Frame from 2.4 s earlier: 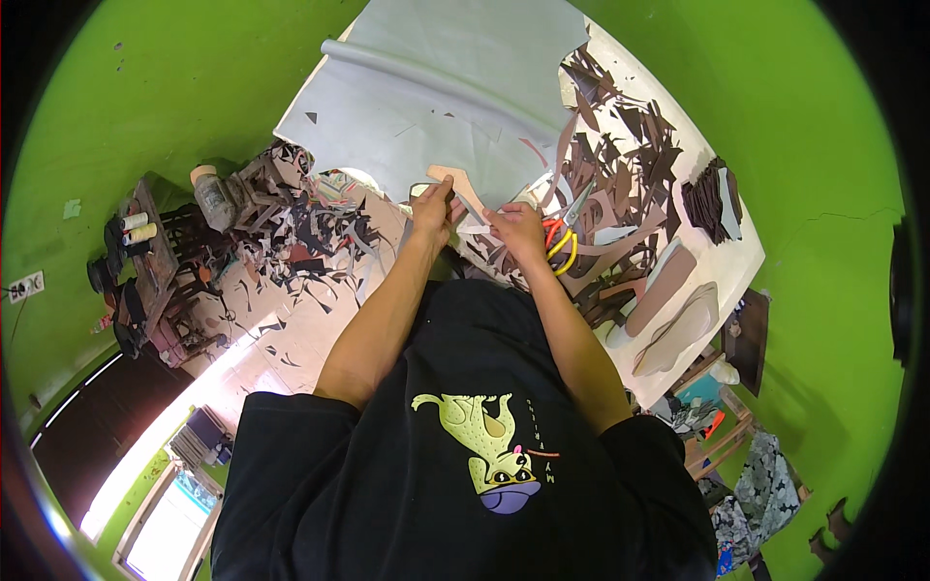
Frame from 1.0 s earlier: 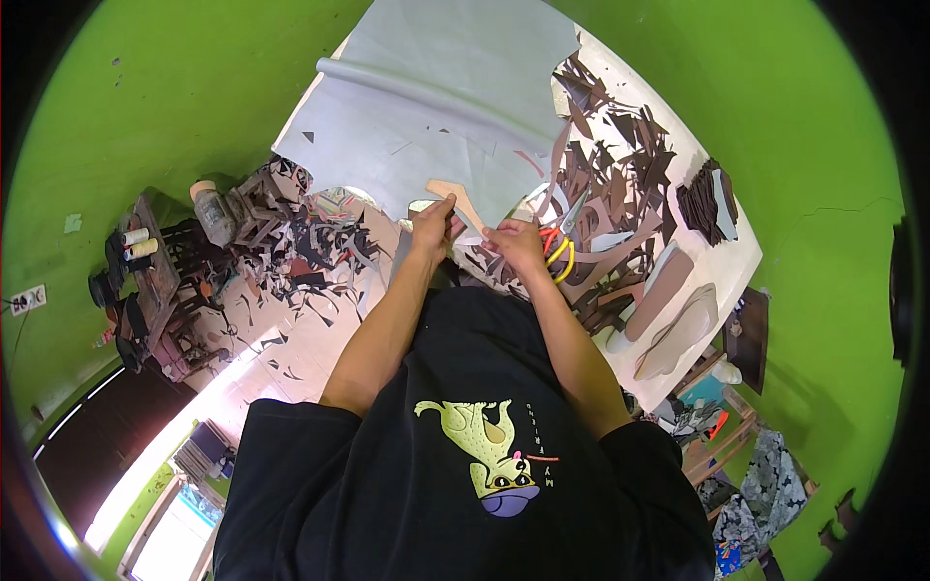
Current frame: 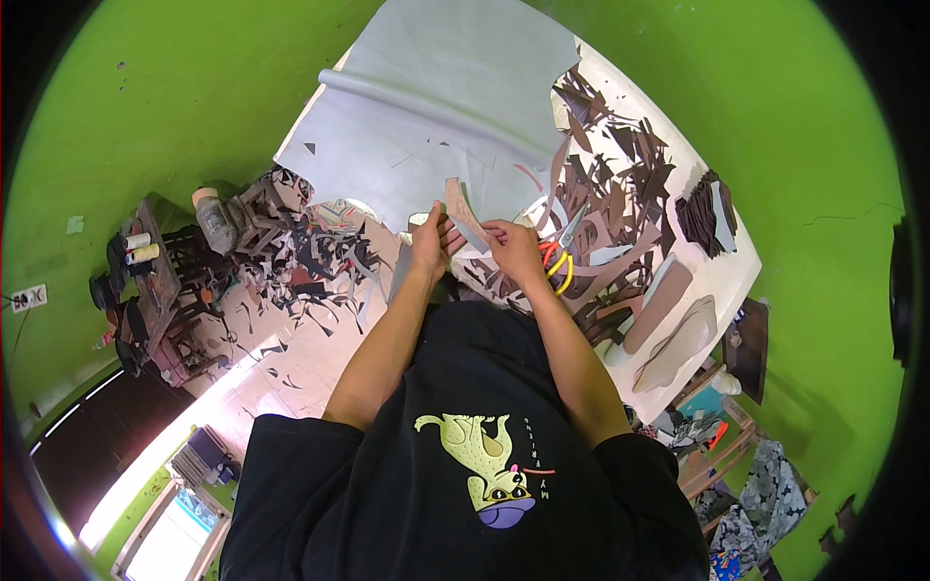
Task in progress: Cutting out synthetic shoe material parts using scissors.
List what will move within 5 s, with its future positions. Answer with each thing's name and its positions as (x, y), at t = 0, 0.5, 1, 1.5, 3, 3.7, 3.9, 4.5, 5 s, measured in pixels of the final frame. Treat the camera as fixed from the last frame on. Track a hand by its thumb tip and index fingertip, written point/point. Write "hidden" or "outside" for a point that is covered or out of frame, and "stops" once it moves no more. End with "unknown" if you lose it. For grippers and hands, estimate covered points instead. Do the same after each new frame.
left hand: (437, 203)/(452, 212) (449, 212)/(454, 215) (447, 210)/(453, 214) (450, 211)/(453, 217) (459, 215)/(457, 214) (460, 218)/(452, 216) (450, 209)/(450, 210) (467, 217)/(459, 216) (469, 218)/(463, 216)
right hand: (489, 236)/(486, 225) (492, 241)/(496, 246) (486, 234)/(492, 240) (488, 238)/(496, 243) (479, 245)/(484, 236) (483, 240)/(482, 241) (484, 243)/(483, 242) (496, 248)/(496, 247) (501, 247)/(502, 249)

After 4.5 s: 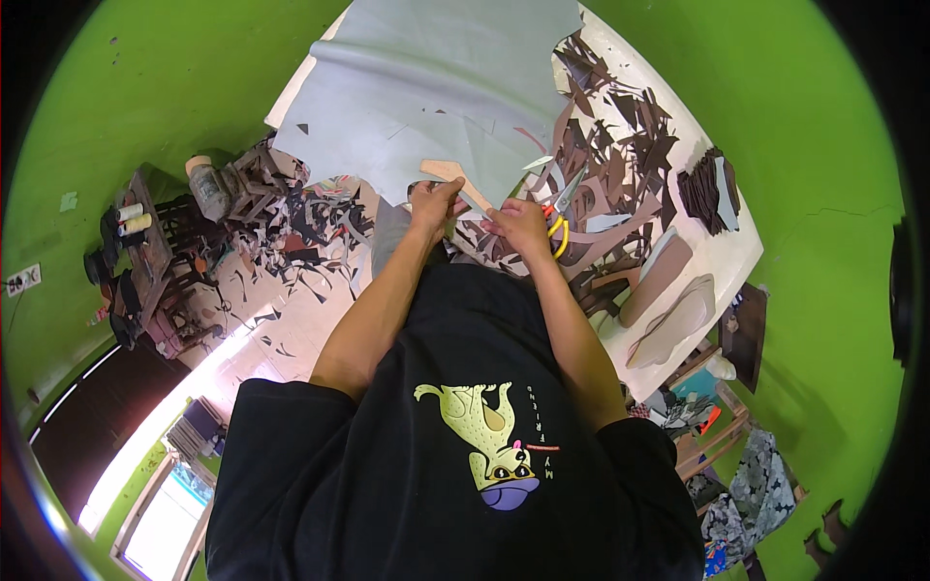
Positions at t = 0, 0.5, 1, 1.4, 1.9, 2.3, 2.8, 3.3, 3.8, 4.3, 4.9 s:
scissors with orange and yellow handles: (555, 214) (555, 214) (552, 213) (555, 223) (520, 255) (511, 239) (513, 236) (515, 245) (508, 233) (501, 229) (493, 222)
right hand: (490, 210)/(490, 210) (495, 210)/(497, 212) (531, 231)/(549, 221) (548, 242)/(573, 220) (517, 263)/(519, 254) (513, 241)/(511, 250) (522, 235)/(513, 253) (514, 242)/(515, 255) (509, 233)/(511, 246) (498, 231)/(503, 240) (488, 222)/(498, 233)

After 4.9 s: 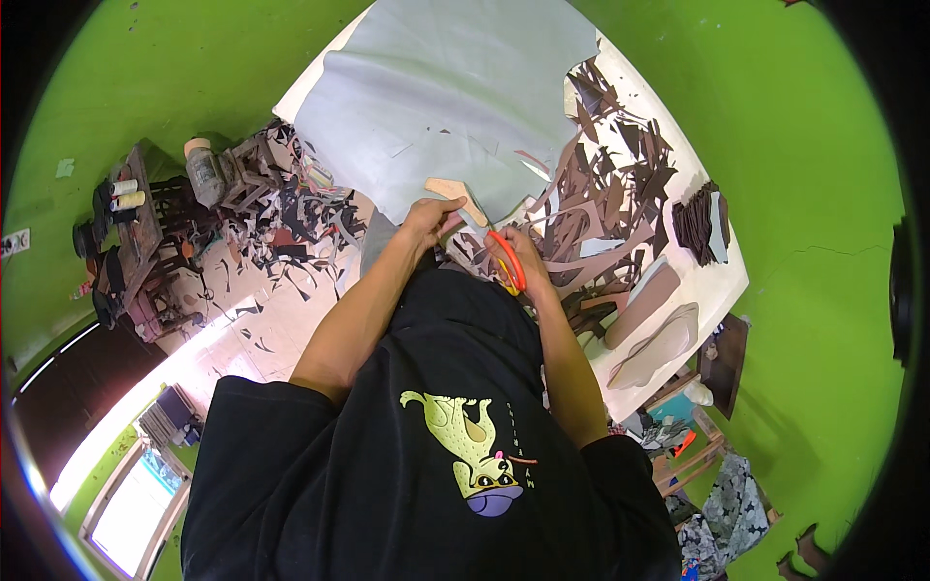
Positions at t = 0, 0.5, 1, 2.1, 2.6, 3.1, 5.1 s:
tan curved cardboard pattern template: (459, 195) (462, 195) (461, 195) (458, 201) (460, 202) (464, 203) (489, 202)
scissors with orange and yellow handles: (491, 237) (488, 231) (487, 222) (500, 197) (496, 201) (489, 196) (535, 212)
left hand: (463, 199)/(462, 198) (468, 200)/(466, 198) (467, 201)/(465, 198) (466, 212)/(464, 206) (466, 207)/(468, 207) (468, 214)/(468, 211) (464, 197)/(469, 176)
right hand: (486, 236)/(494, 247) (477, 227)/(488, 241) (484, 212)/(487, 229) (507, 190)/(505, 209) (507, 193)/(503, 212) (499, 186)/(494, 206) (512, 224)/(524, 206)

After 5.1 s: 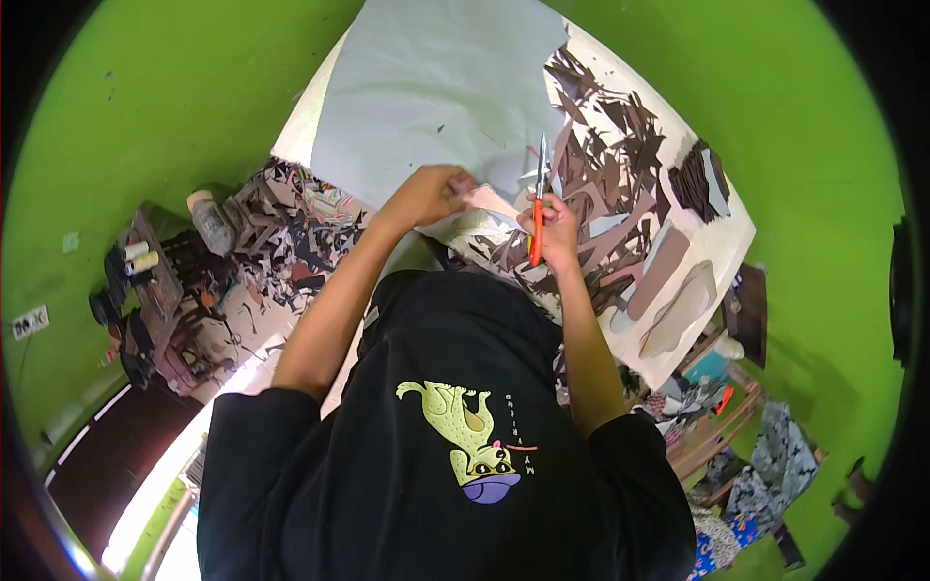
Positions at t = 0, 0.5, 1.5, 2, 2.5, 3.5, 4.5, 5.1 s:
tan curved cardboard pattern template: (494, 202) (535, 184) (526, 202) (526, 189) (523, 196) (520, 200) (519, 202) (578, 175)
scissors with orange and yellow handles: (539, 203) (585, 190) (597, 229) (496, 259) (480, 244) (476, 236) (477, 228) (487, 229)
large grey synthetic leather sheet: (436, 102) (453, 85) (469, 79) (464, 79) stops
left hand: (471, 202)/(471, 182) (515, 191)/(519, 191) (510, 201)/(518, 201) (513, 190)/(521, 189) (511, 194)/(520, 195) (508, 197)/(519, 199) (508, 201)/(516, 204) (560, 177)/(567, 176)
right hand: (519, 219)/(528, 200) (561, 205)/(572, 186) (565, 224)/(590, 218) (462, 277)/(508, 256) (447, 259)/(494, 247) (442, 246)/(489, 243) (442, 244)/(491, 235) (456, 233)/(495, 231)

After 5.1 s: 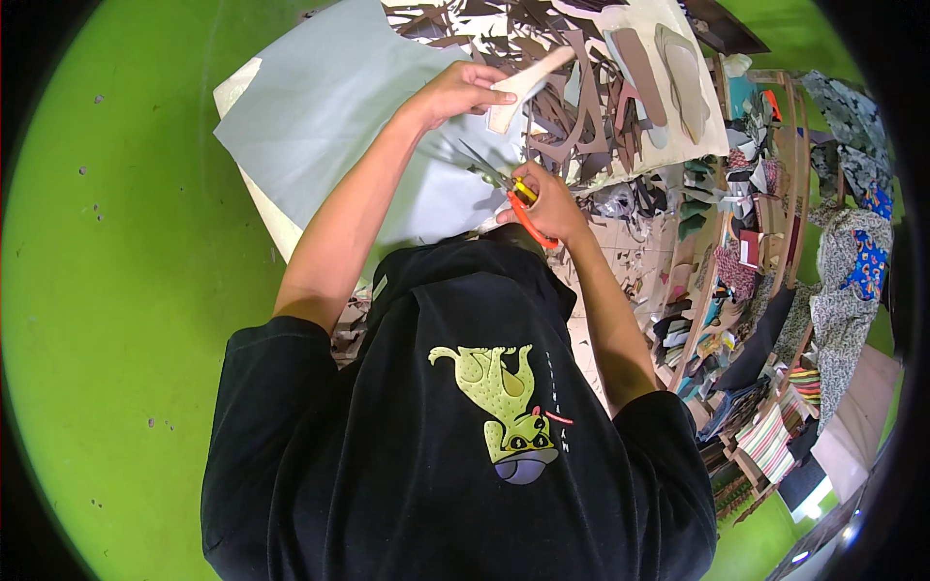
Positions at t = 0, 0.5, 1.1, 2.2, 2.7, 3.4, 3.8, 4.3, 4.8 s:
tan curved cardboard pattern template: (520, 84) (493, 97) (566, 108) (607, 101) (614, 81) (615, 83) (619, 85) (631, 101) (632, 100)
scissors with orange and yellow handles: (511, 189) (547, 127) (613, 109) (635, 60) (653, 142) (660, 129) (662, 123) (664, 99) (664, 106)
left hand: (513, 102)/(514, 93) (500, 105)/(496, 95) (535, 68)/(528, 62) (617, 80)/(610, 89) (606, 48)/(614, 59) (606, 48)/(620, 64) (611, 53)/(626, 67) (621, 63)/(633, 67) (628, 68)/(631, 66)
right hand: (498, 217)/(517, 182) (516, 137)/(534, 120) (597, 134)/(594, 106) (617, 79)/(613, 55) (647, 166)/(644, 135) (660, 153)/(656, 138) (659, 146)/(659, 132) (652, 126)/(656, 116) (638, 131)/(651, 90)

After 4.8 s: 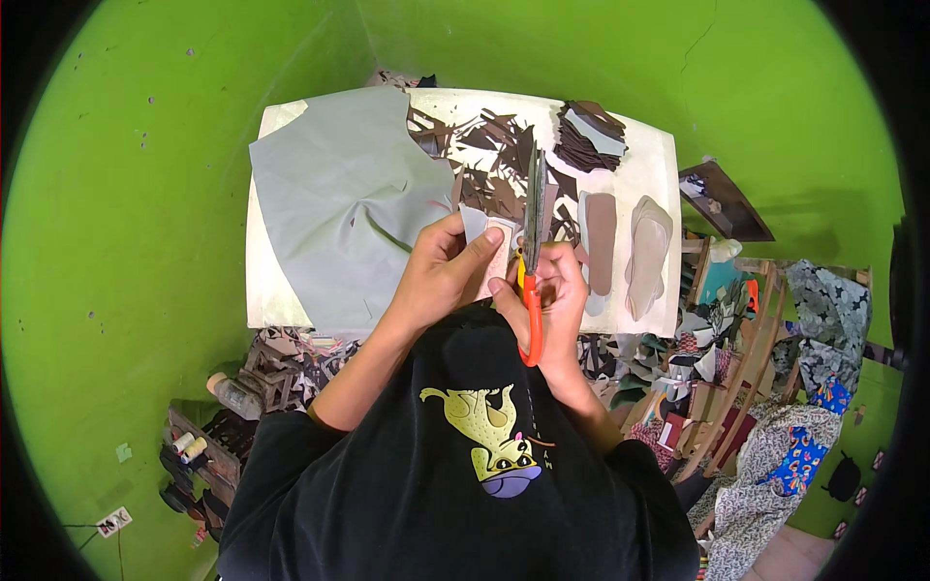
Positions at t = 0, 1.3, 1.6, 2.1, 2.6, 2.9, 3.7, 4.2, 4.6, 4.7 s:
tan curved cardboard pattern template: (494, 261) (463, 286) (464, 292) (465, 295) (463, 296) (475, 291) (493, 293) (477, 210) (446, 182) (448, 184)
scissors with orange and yellow handles: (529, 273) (526, 315) (528, 317) (523, 312) (544, 293) (539, 270) (524, 251) (567, 227) (500, 302) (501, 300)
left hand: (494, 232)/(508, 231) (491, 266)/(472, 279) (490, 269)/(465, 285) (492, 273)/(448, 287) (492, 274)/(456, 289) (504, 261)/(490, 272) (472, 300)/(478, 288) (465, 244)/(469, 198) (457, 211)/(438, 171) (457, 212)/(438, 173)
right hand: (492, 288)/(523, 256) (504, 381)/(535, 316) (501, 378)/(534, 318) (511, 391)/(523, 304) (525, 360)/(529, 295) (486, 299)/(523, 260) (518, 289)/(519, 249) (559, 244)/(550, 224) (472, 363)/(505, 304) (470, 362)/(506, 304)

